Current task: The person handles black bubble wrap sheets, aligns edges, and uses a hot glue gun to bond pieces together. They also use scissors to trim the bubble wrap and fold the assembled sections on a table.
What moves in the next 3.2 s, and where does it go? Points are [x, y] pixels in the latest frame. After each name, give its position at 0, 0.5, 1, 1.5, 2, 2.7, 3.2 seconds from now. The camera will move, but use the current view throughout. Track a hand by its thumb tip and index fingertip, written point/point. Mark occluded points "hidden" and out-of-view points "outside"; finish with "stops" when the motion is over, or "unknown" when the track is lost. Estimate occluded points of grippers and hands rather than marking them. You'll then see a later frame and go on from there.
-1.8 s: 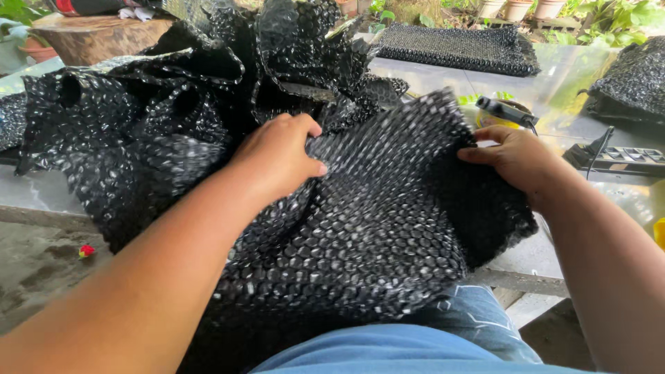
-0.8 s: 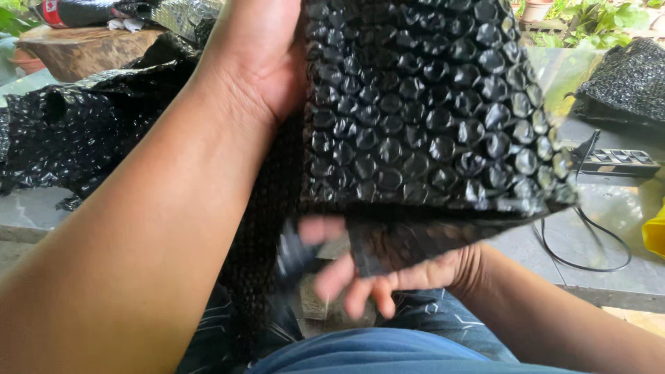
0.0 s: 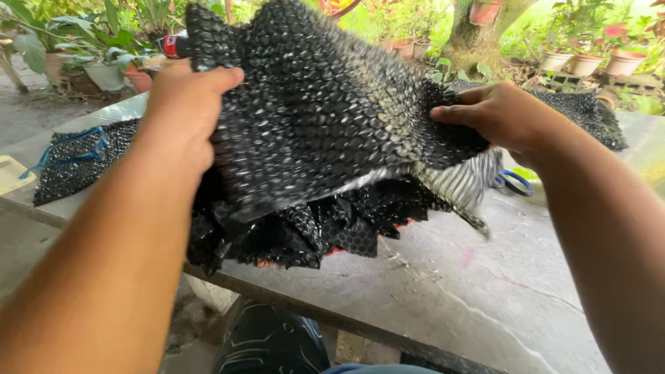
large black bubble wrap sheet: [327, 119] [335, 130] [314, 144] [306, 175] [296, 224] [549, 223] [519, 324]
left hand: [238, 73]/[236, 64] [216, 65]/[219, 60] [197, 78]/[204, 78] [166, 104]/[153, 96] [171, 145]/[163, 129] [356, 123]/[348, 120] [384, 199]/[375, 181]
right hand: [446, 107]/[445, 114] [476, 105]/[468, 116] [489, 164]/[491, 199] [501, 217]/[505, 239] [464, 285]/[468, 286] outside outside

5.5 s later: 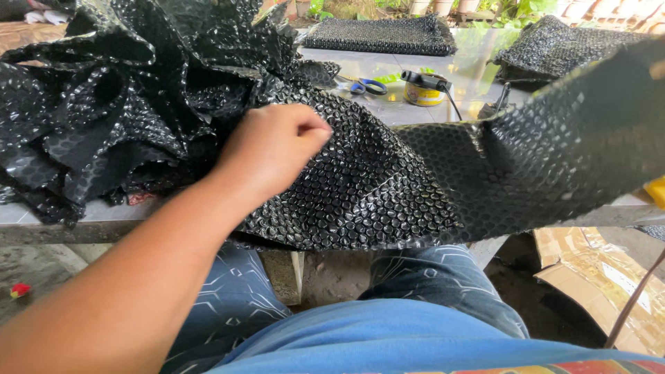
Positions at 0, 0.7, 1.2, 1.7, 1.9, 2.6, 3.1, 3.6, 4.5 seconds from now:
large black bubble wrap sheet: [416, 177] [360, 180] [357, 187] [361, 208] [359, 207] [383, 200] [308, 169] [290, 192] [368, 159]
left hand: [320, 136]/[317, 130] [266, 164]/[240, 140] [263, 127]/[263, 146] [277, 98]/[284, 111] [281, 110]/[282, 118] [273, 158]/[244, 132] [172, 63]/[144, 5] [182, 48]/[185, 22] [260, 143]/[247, 132]

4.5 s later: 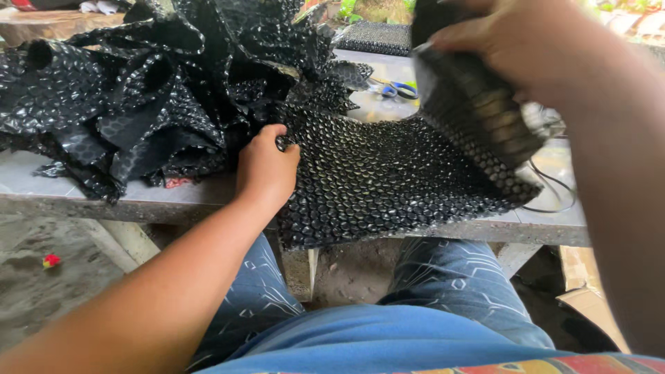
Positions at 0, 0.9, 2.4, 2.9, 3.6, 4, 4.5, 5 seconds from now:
large black bubble wrap sheet: [400, 166] [376, 175] [389, 186] [389, 184] [377, 164] [369, 170] [375, 172] [377, 171]
blue-handled scissors: [392, 89] [392, 89] [378, 85] [431, 74] [574, 254] [630, 267] [604, 247] [601, 234]
left hand: [293, 142]/[281, 130] [303, 150]/[311, 155] [299, 169]/[317, 169] [312, 174]/[310, 154] [503, 226]/[498, 193] [490, 180]/[476, 178] [505, 193]/[495, 189] [506, 195]/[495, 190]
right hand: [443, 55]/[446, 30] [396, 165]/[396, 135] [392, 97]/[401, 93] [444, 94]/[451, 93] [576, 271]/[559, 281] outside/[595, 343] [664, 252]/[567, 310] [638, 235]/[547, 288]

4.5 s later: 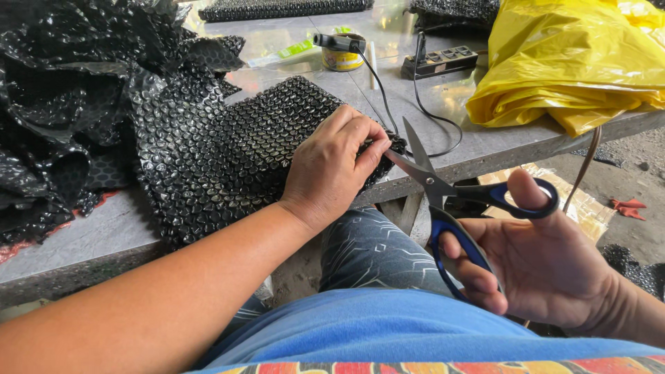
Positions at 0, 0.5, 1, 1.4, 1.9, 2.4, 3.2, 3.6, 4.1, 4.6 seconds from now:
large black bubble wrap sheet: [244, 156] [246, 154] [246, 154] [241, 158] [237, 166] [227, 165] [279, 175] [273, 161] [283, 162] [306, 180]
blue-handled scissors: [447, 197] [437, 184] [433, 189] [427, 190] [420, 173] [410, 170] [410, 137] [409, 149] [413, 157] [429, 154]
left hand: [385, 145]/[375, 143] [386, 147]/[376, 144] [378, 143]/[367, 140] [366, 131]/[356, 131] [333, 106]/[329, 114] [317, 101]/[315, 108] [285, 43]/[272, 43] [257, 8]/[258, 25] [251, 8]/[248, 16] [280, 46]/[294, 49]
right hand: [521, 170]/[454, 249] [499, 159]/[436, 232] [490, 171]/[445, 230] [479, 177]/[444, 227] [488, 141]/[436, 222] [480, 140]/[433, 224] [473, 110]/[433, 184] [473, 127]/[428, 196] [468, 131]/[422, 195] [462, 140]/[440, 202]

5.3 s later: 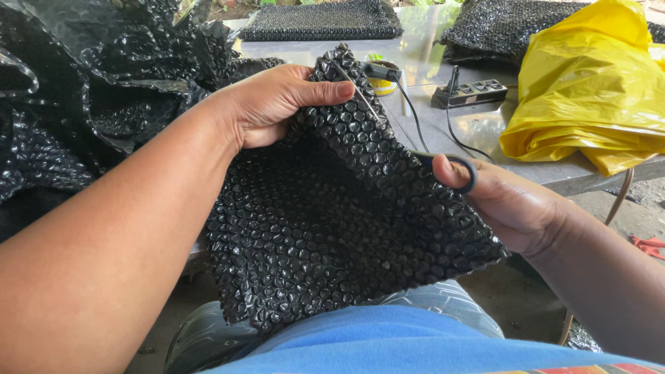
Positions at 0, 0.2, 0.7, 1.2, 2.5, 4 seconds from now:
large black bubble wrap sheet: [338, 208] [340, 207] [321, 223] [321, 223] [321, 223] [309, 193]
small black bubble wrap piece: hidden hidden [320, 146] [319, 112] [320, 18] [321, 63]
blue-handled scissors: [421, 158] [410, 142] [446, 152] hidden [363, 161] [374, 160]
left hand: [348, 92]/[356, 93] [353, 97]/[360, 102] [254, 50]/[259, 34] [229, 21]/[236, 25] [266, 102]/[271, 98] [221, 172]/[214, 178]
right hand: [446, 158]/[398, 184] [437, 148]/[388, 173] [432, 140]/[426, 157] [392, 156]/[393, 149] outside [378, 163]/[387, 163]

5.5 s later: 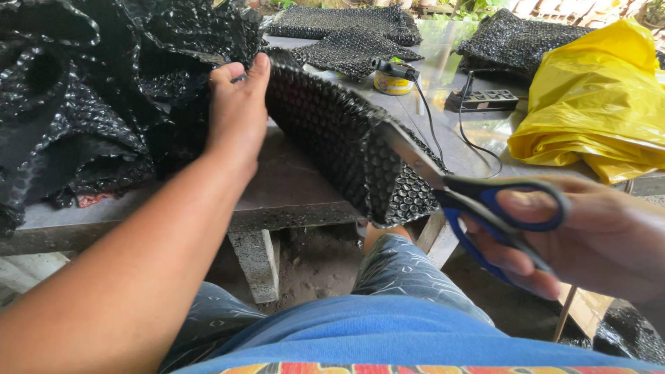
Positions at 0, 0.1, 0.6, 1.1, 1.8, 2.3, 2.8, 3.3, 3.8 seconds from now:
large black bubble wrap sheet: [348, 140] [347, 136] [365, 147] [374, 150] [366, 142] [396, 170] [401, 177] [405, 186] [407, 203]
blue-handled scissors: [457, 192] [475, 191] [491, 209] [480, 204] [485, 207] [490, 195] [479, 189] [477, 193] [449, 180]
left hand: [264, 56]/[245, 68] [266, 59]/[258, 69] [296, 84]/[304, 84] [292, 87]/[308, 69] [286, 80]/[296, 54] [320, 102]/[334, 69] [329, 104]/[347, 68] [331, 114]/[342, 105] [345, 128]/[360, 119]
right hand: [511, 195]/[475, 230] [542, 194]/[499, 234] [569, 212]/[512, 257] [540, 204]/[497, 243] [559, 194]/[494, 248] [540, 185]/[492, 235] [536, 181]/[487, 229] [517, 199]/[502, 242] [509, 181]/[465, 192]

